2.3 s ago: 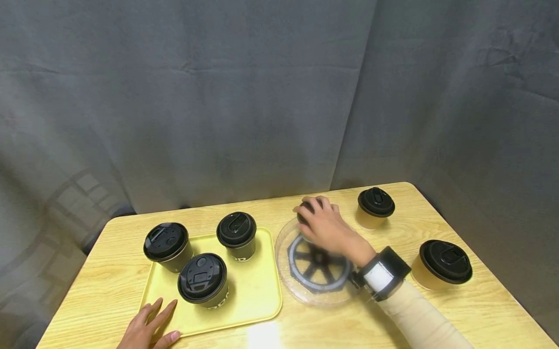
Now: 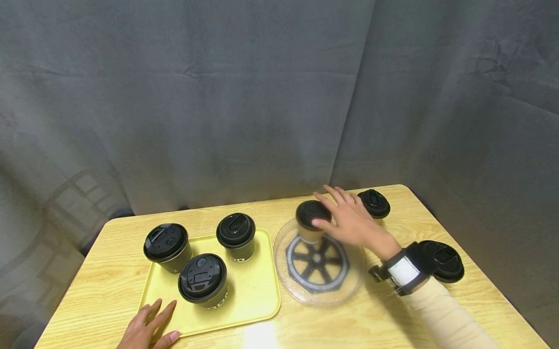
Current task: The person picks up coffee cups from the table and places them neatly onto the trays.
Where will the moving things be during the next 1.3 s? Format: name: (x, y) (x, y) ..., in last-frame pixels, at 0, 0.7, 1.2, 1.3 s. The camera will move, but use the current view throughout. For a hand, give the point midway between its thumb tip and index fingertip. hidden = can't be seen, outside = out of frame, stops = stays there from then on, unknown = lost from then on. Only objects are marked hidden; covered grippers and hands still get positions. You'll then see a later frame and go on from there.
right hand: (317, 209) (339, 201) (347, 198) (349, 198)

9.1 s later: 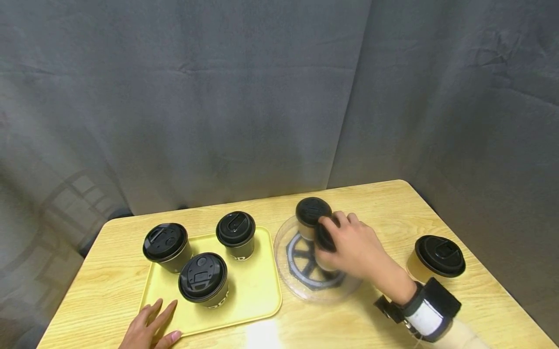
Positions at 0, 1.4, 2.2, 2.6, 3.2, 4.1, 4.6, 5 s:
brown paper coffee cup with black lid: (328, 243) (318, 254) (315, 255) (315, 255) (315, 254) (318, 254) (324, 255) (324, 255)
left hand: (177, 322) (176, 324) (182, 321) (176, 323) (175, 323) (164, 300) (175, 293) (195, 286)
right hand: (323, 236) (313, 251) (313, 250) (313, 250) (307, 251) (315, 240) (326, 241) (335, 238)

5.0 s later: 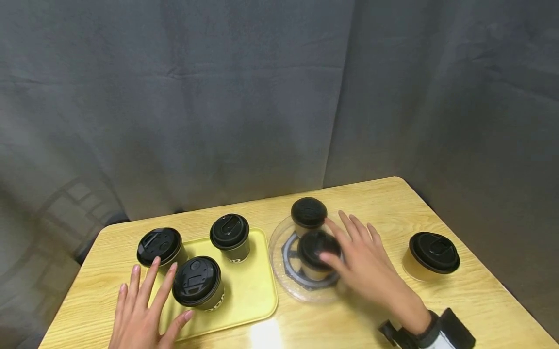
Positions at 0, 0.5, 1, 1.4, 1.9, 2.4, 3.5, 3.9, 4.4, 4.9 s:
left hand: (187, 290) (210, 285) (237, 285) (258, 287) (275, 289) (290, 293) (303, 297) (305, 297) (304, 298) (300, 301)
right hand: (328, 238) (341, 236) (355, 231) (361, 231) (369, 229) (382, 228) (408, 228) (411, 230) (412, 234) (415, 238)

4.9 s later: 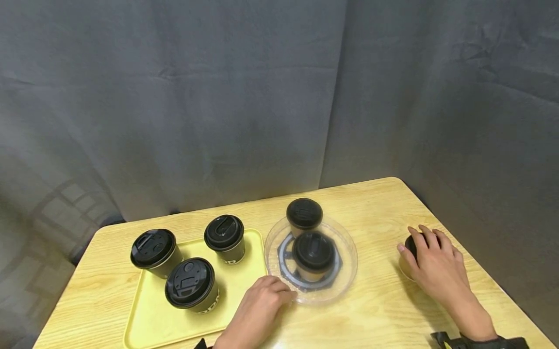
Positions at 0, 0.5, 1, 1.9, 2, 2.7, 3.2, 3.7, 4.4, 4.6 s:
brown paper coffee cup with black lid: (304, 215) (304, 215) (304, 215) (306, 215) (308, 216) (315, 216) (319, 218) (323, 220) (330, 224) (333, 226)
brown paper coffee cup with black lid: (313, 256) (313, 256) (313, 256) (312, 256) (311, 256) (306, 255) (305, 254) (303, 253) (300, 250) (299, 248)
left hand: (294, 303) (295, 303) (296, 304) (288, 303) (285, 302) (276, 291) (273, 285) (270, 278) (272, 263) (271, 258)

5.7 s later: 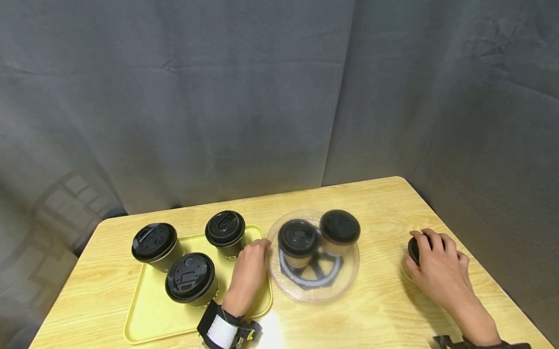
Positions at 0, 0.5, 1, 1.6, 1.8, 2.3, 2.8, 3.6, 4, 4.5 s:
brown paper coffee cup with black lid: (419, 256) (419, 255) (418, 255) (411, 254) (406, 253) (395, 252) (373, 255) (347, 261) (336, 263) (331, 263)
right hand: (414, 246) (415, 245) (417, 247) (409, 245) (407, 243) (396, 244) (372, 250) (341, 255) (331, 259) (325, 261)

